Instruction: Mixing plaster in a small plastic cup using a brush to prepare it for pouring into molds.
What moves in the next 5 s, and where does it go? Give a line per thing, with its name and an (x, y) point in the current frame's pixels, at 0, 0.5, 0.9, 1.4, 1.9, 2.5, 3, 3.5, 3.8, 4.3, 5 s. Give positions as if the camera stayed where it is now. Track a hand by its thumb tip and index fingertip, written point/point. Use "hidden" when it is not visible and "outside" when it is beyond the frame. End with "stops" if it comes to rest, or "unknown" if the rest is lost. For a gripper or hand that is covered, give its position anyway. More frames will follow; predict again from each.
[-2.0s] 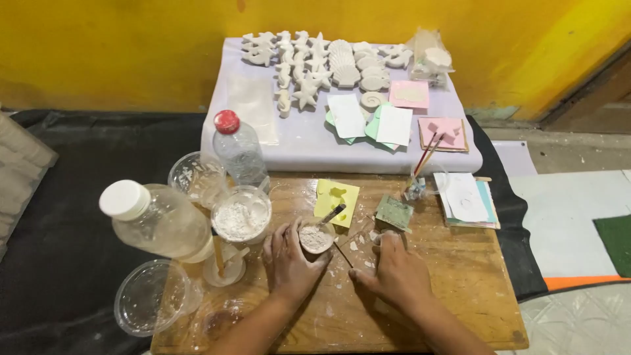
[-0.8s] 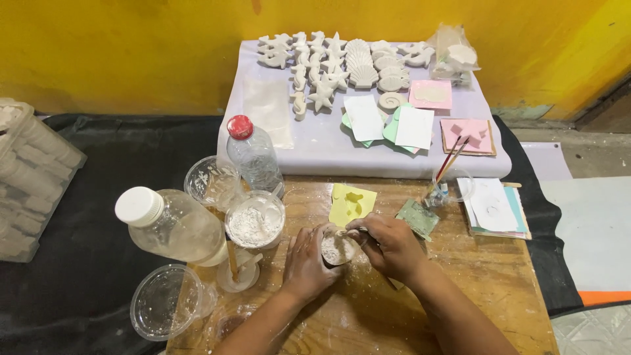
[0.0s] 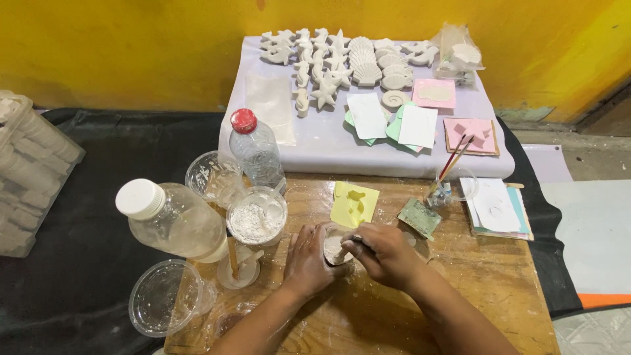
dark-handled stirring brush: (351, 244) (345, 235) (350, 238) (350, 246) (345, 257) (345, 239) (349, 240) (351, 234) (339, 246) (356, 247) (343, 244)
left hand: (350, 271)/(330, 229) (348, 270)/(330, 229) (348, 272)/(330, 227) (348, 268)/(332, 229) (343, 267)/(332, 229) (349, 277)/(335, 229) (348, 270)/(331, 233) (352, 281)/(323, 225) (338, 261)/(328, 226) (354, 277)/(332, 230) (346, 270)/(329, 228)
right hand: (346, 247)/(347, 251) (343, 238)/(336, 235) (353, 241)/(347, 236) (348, 250)/(341, 253) (341, 266)/(334, 263) (351, 241)/(347, 240) (347, 246)/(347, 243) (353, 234)/(353, 232) (337, 250)/(336, 252) (356, 247)/(351, 250) (348, 246)/(341, 242)

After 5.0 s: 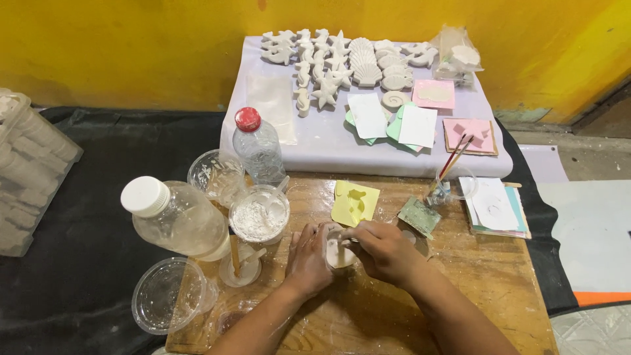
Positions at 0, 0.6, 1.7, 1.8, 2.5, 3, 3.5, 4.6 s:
dark-handled stirring brush: (345, 242) (353, 246) (346, 239) (349, 244) (340, 248) (363, 243) (351, 236) (351, 246)
left hand: (347, 268)/(331, 226) (351, 273)/(335, 230) (326, 264)/(326, 223) (321, 260)/(333, 225) (324, 258)/(325, 222) (353, 278)/(330, 228) (343, 277)/(326, 224) (348, 267)/(335, 232)
right hand: (350, 243)/(343, 239) (348, 248)/(344, 255) (340, 245)/(336, 244) (346, 249)/(336, 243) (340, 254)/(334, 249) (359, 245)/(356, 247) (352, 237)/(348, 229) (351, 251)/(348, 252)

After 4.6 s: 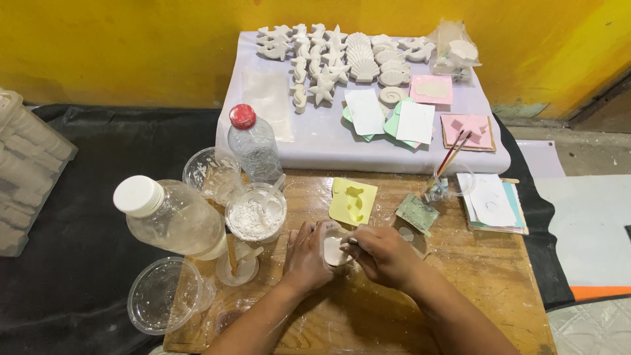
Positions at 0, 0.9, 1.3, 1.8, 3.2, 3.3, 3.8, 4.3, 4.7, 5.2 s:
dark-handled stirring brush: (348, 244) (344, 231) (356, 243) (353, 237) (344, 230) (341, 235) (355, 237) (345, 246) (349, 237) (355, 238)
left hand: (346, 265)/(332, 229) (342, 268)/(332, 232) (348, 271)/(333, 233) (345, 269)/(329, 234) (338, 271)/(330, 235) (336, 267)/(328, 233) (343, 272)/(331, 233) (333, 264)/(323, 221) (350, 270)/(334, 227) (352, 271)/(332, 226)
right hand: (349, 248)/(346, 250) (345, 233)/(343, 233) (357, 243)/(353, 244) (353, 237)/(353, 235) (346, 230)/(343, 226) (338, 240)/(336, 237) (358, 234)/(353, 236) (344, 249)/(336, 251) (348, 239)/(355, 245) (351, 236)/(349, 249)

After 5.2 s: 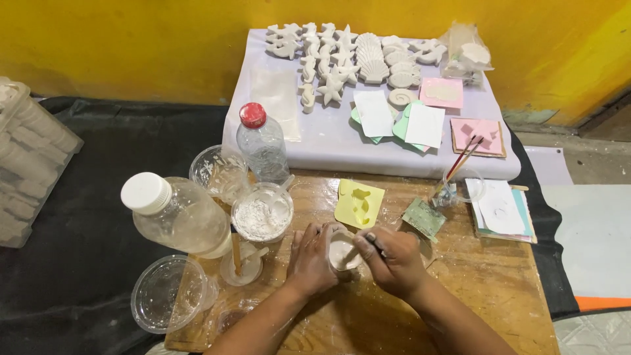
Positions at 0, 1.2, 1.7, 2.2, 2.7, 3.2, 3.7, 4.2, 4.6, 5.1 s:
dark-handled stirring brush: (363, 244) (353, 237) (363, 244) (364, 241) (350, 255) (357, 238) (363, 248) (353, 242) (362, 245) (363, 237)
left hand: (356, 275)/(338, 229) (349, 277)/(329, 223) (358, 275)/(336, 229) (360, 274)/(340, 234) (345, 264)/(340, 231) (355, 277)/(340, 232) stops
right hand: (358, 242)/(356, 255) (349, 242)/(346, 234) (363, 246)/(359, 250) (364, 242)/(362, 234) (351, 259)/(346, 260) (359, 241)/(355, 232) (360, 253)/(356, 257) (352, 247)/(345, 243) (362, 251)/(362, 254) (363, 238)/(363, 237)

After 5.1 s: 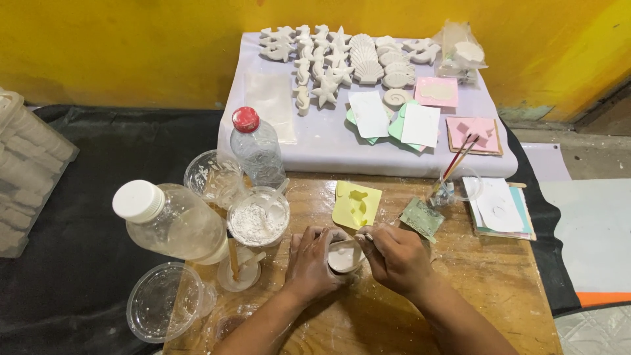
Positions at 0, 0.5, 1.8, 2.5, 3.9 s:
dark-handled stirring brush: (361, 239) (362, 250) (348, 258) (347, 253) (359, 248)
left hand: (356, 279)/(339, 236) (355, 281)/(341, 235) (349, 276)/(339, 234) (329, 269)/(340, 235) (357, 284)/(340, 237)
right hand: (360, 240)/(361, 239) (362, 252)/(356, 251) (348, 264)/(344, 267) (346, 258)/(337, 252) (361, 246)/(355, 251)

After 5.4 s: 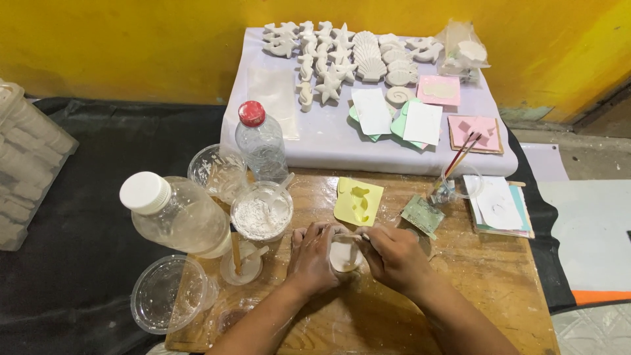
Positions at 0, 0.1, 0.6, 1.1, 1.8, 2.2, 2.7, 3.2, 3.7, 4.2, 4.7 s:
dark-handled stirring brush: (357, 240) (350, 239) (360, 254) (356, 238) (360, 245) (361, 237) (350, 245) (360, 251) (355, 240) (350, 246) (343, 244)
left hand: (355, 281)/(337, 229) (358, 279)/(340, 235) (350, 282)/(335, 227) (354, 280)/(337, 230) (355, 279)/(340, 236) (354, 279)/(343, 236) (342, 260)/(344, 234) (352, 281)/(338, 228) (348, 280)/(340, 229) (334, 267)/(339, 229) (350, 277)/(343, 235)
right hand: (361, 242)/(360, 242) (349, 244)/(345, 238) (360, 257)/(354, 255) (357, 239)/(355, 231) (361, 248)/(360, 245) (365, 238)/(363, 234) (349, 248)/(350, 245) (363, 256)/(360, 255) (359, 243)/(359, 235) (350, 248)/(345, 238) (342, 249)/(343, 248)

